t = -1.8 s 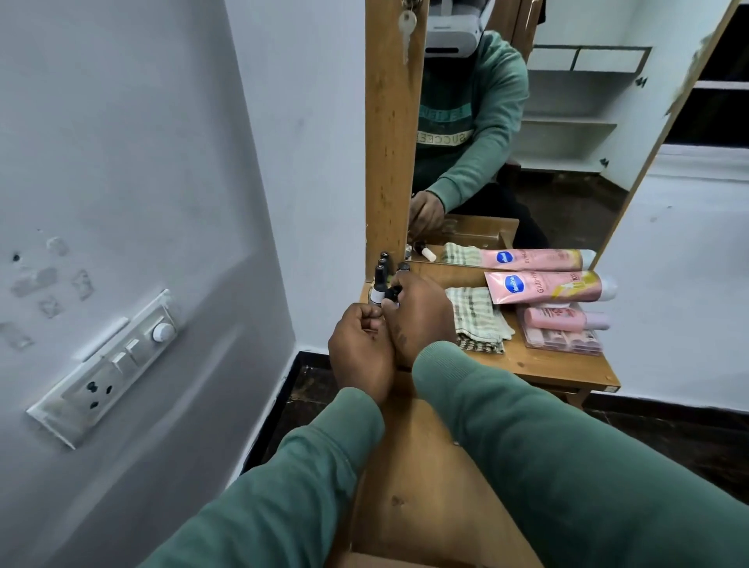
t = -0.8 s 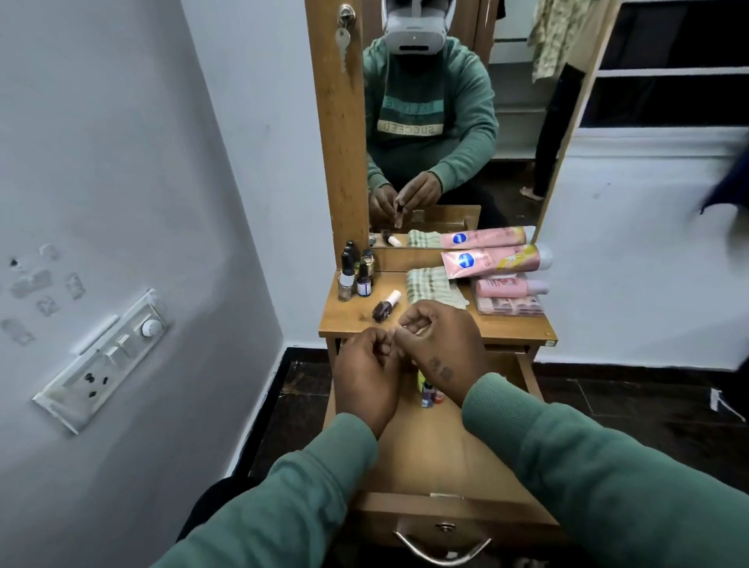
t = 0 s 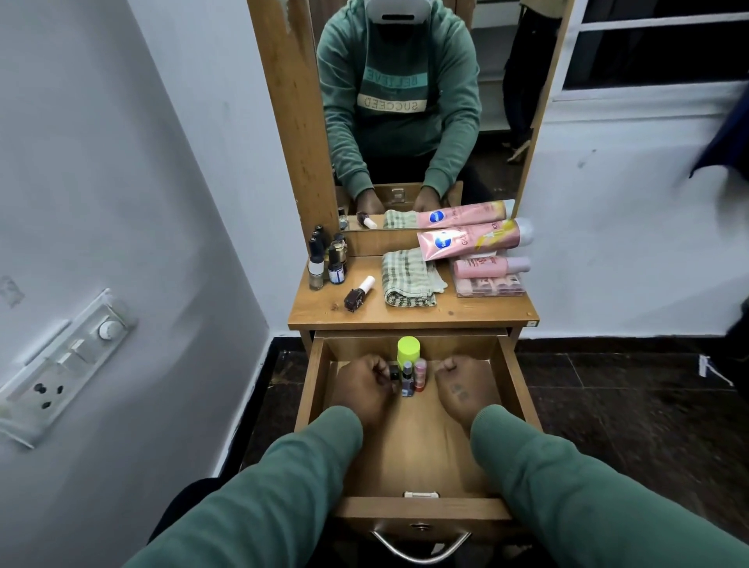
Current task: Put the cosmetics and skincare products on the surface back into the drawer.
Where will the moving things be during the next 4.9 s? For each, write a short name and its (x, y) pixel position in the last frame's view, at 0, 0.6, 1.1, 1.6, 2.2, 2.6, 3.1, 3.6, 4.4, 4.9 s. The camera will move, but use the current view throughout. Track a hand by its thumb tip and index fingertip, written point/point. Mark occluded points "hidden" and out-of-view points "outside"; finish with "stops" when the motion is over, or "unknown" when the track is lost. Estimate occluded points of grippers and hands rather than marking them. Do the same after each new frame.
clear bottle with white label: (316, 269) (316, 269) (316, 269) (316, 269) (316, 269) (317, 267) (333, 269) (348, 267) hidden hidden
left hand: (385, 387)/(388, 380) (382, 389)/(390, 381) (369, 386)/(381, 379) (355, 343)/(357, 338) (319, 288)/(304, 279) (320, 282)/(309, 278) (325, 287)/(329, 285) (339, 280)/(340, 282) (307, 255)/(305, 246) (307, 252)/(307, 243)
right hand: (439, 365)/(437, 377) (438, 369)/(436, 382) (439, 369)/(439, 377) (403, 339)/(402, 339) (336, 287)/(338, 270) (328, 275)/(330, 266) (334, 273)/(339, 260) (343, 269)/(353, 255) (333, 246)/(332, 230) (321, 241)/(311, 236)

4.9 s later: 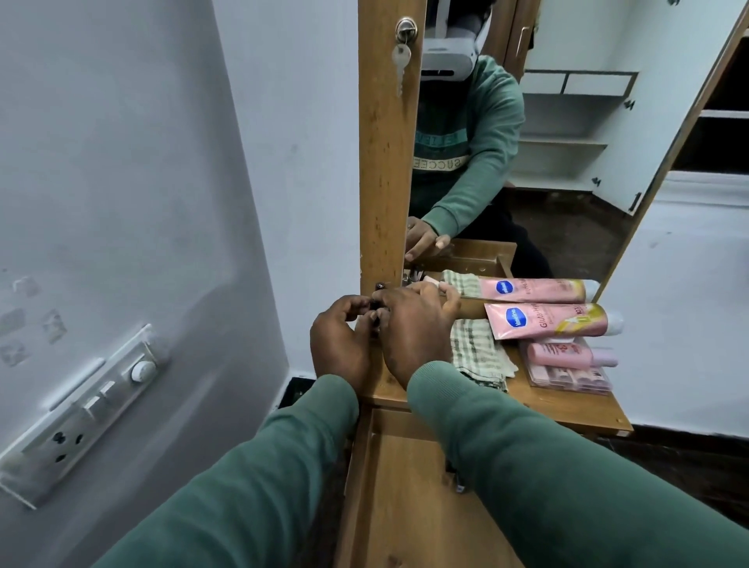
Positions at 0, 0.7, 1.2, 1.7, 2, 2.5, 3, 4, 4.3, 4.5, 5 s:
beige nail polish with black cap: (376, 319) (379, 410) (407, 488) (385, 456) (384, 448) stops
yellow nail polish with black cap: (377, 322) (377, 322) (377, 322) (377, 322) (377, 322) (377, 322) (377, 322) (377, 322) (375, 297) (370, 294) (353, 306)
left hand: (368, 313)/(371, 303) (375, 394)/(379, 383) (396, 467)/(406, 475) (363, 456)/(374, 442) (356, 452)/(373, 440) (360, 447)/(371, 436) (358, 448)/(371, 437) (378, 346)/(385, 343) (372, 307)/(371, 299) (377, 301)/(376, 300) (360, 310)/(365, 302)
right hand: (389, 305)/(376, 297) (393, 383)/(382, 375) (408, 479)/(400, 460) (398, 450)/(400, 442) (392, 455)/(398, 441) (392, 446)/(398, 429) (391, 445)/(396, 431) (396, 340)/(390, 337) (392, 288)/(382, 283) (388, 286)/(377, 271) (387, 290)/(372, 280)

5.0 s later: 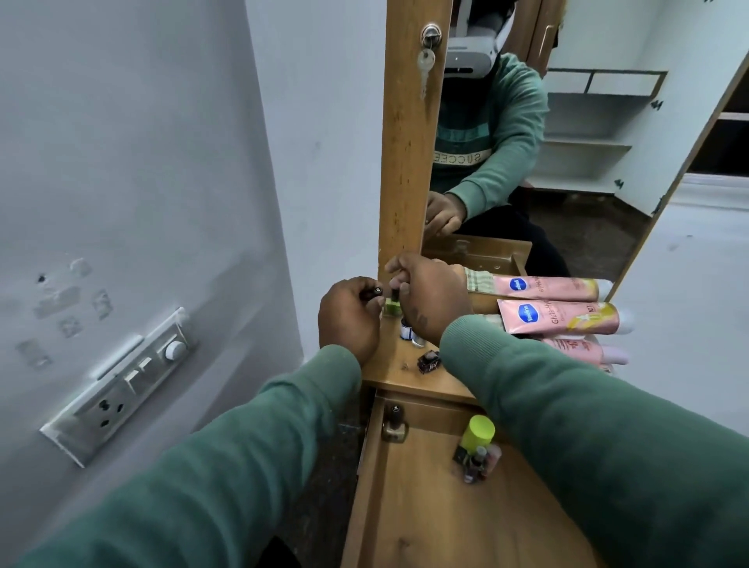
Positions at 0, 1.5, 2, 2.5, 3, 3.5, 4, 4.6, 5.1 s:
yellow nail polish with black cap: (371, 296) (394, 433) (392, 430) (392, 433) (394, 441) (394, 441) (394, 441) (394, 441) hidden
green nail polish with black cap: (392, 306) (392, 306) (392, 306) (392, 306) (392, 306) (392, 306) (396, 297) (401, 385) (398, 488)
left hand: (377, 300)/(383, 292) (363, 434)/(389, 421) (359, 433)/(383, 419) (362, 435)/(382, 420) (391, 396)/(401, 387) (383, 293)/(390, 289) (394, 283)/(392, 283) (394, 353)/(397, 350) (389, 458)/(402, 461)
right hand: (403, 282)/(390, 272) (397, 444)/(396, 438) (391, 443)/(391, 432) (396, 448)/(400, 428) (412, 400)/(411, 395) (422, 268)/(414, 264) (402, 282)/(393, 280) (408, 343)/(403, 342) (401, 452)/(399, 452)

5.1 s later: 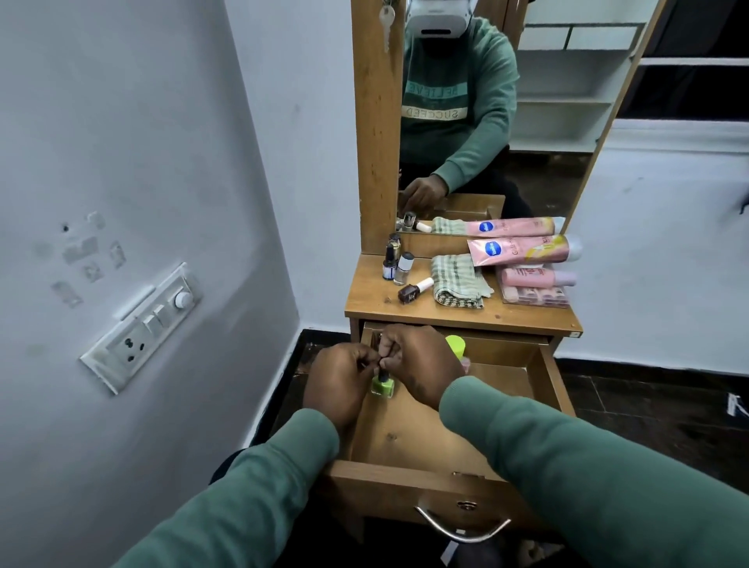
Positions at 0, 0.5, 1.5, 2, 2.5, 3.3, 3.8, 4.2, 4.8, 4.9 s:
dark nail polish with white cap: (414, 289) (414, 289) (414, 289) (414, 289) (414, 288) (407, 327) (394, 355) (387, 378) (378, 391) (377, 393)
left hand: (376, 368)/(386, 368) (365, 361)/(380, 355) (376, 370)/(375, 352) (392, 314)/(393, 304) (414, 296)/(404, 289) (393, 345)/(404, 335) (383, 373)/(386, 360) (371, 382)/(378, 378) (360, 373)/(364, 366) (360, 374)/(366, 367)
right hand: (385, 362)/(384, 361) (383, 361)/(380, 356) (385, 361)/(382, 359) (418, 315)/(413, 314) (433, 304)/(429, 300) (412, 343)/(409, 326) (398, 376)/(397, 352) (390, 395)/(391, 374) (386, 401)/(386, 376) (386, 402)/(384, 376)

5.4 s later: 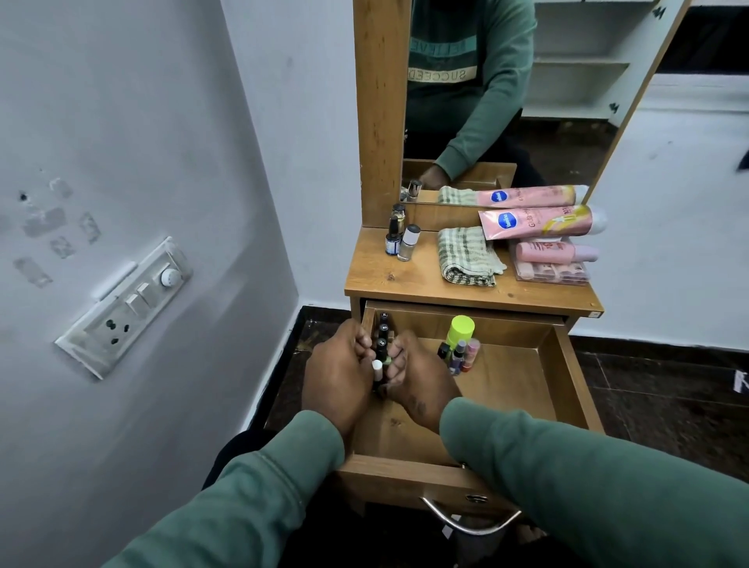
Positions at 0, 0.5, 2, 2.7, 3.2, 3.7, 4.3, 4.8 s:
dark blue nail polish with label: (392, 239) (392, 239) (391, 223) (388, 369) (380, 398) (374, 400) stops
left hand: (363, 357)/(369, 351) (368, 353)/(377, 348) (394, 223)/(390, 216) (392, 353)/(399, 349) (374, 388)/(383, 393) (360, 382)/(369, 389) (363, 363)/(367, 365) (387, 243)/(393, 236)
right hand: (393, 384)/(388, 360) (401, 387)/(404, 365) (409, 215)/(395, 205) (396, 362)/(393, 330) (383, 396)/(381, 363) (381, 402)/(383, 366) (413, 366)/(412, 355) (420, 232)/(421, 207)

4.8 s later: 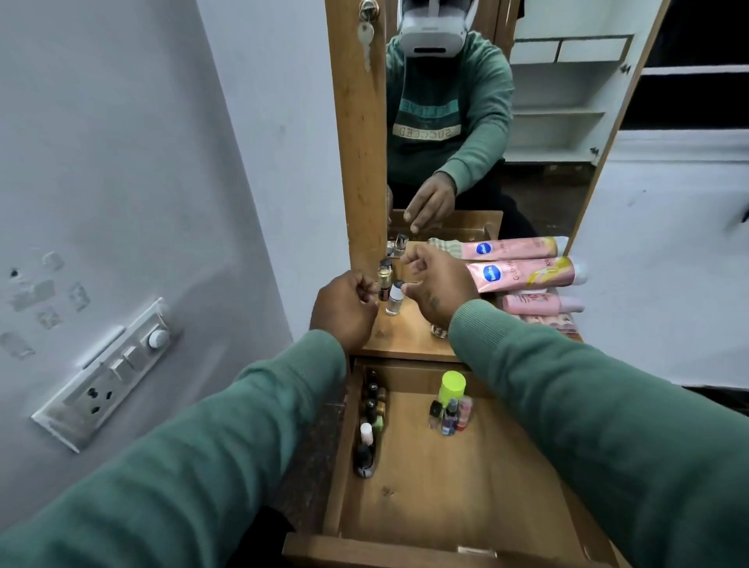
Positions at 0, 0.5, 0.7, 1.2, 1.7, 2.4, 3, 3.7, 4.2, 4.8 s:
clear bottle with white label: (396, 297) (394, 301) (393, 307) (408, 366) (402, 388) (392, 389) stops
left hand: (372, 300)/(378, 294) (385, 311)/(385, 299) (398, 318)/(389, 309) (402, 374)/(401, 369) (370, 371)/(388, 369) (364, 372)/(380, 371) stops
right hand: (405, 288)/(405, 265) (395, 297)/(392, 281) (392, 309)/(397, 275) (405, 368)/(401, 350) (406, 392)/(400, 389) (405, 385)/(394, 371) (409, 386)/(396, 371) (400, 385)/(392, 375) (403, 383)/(394, 373) (412, 382)/(397, 371)

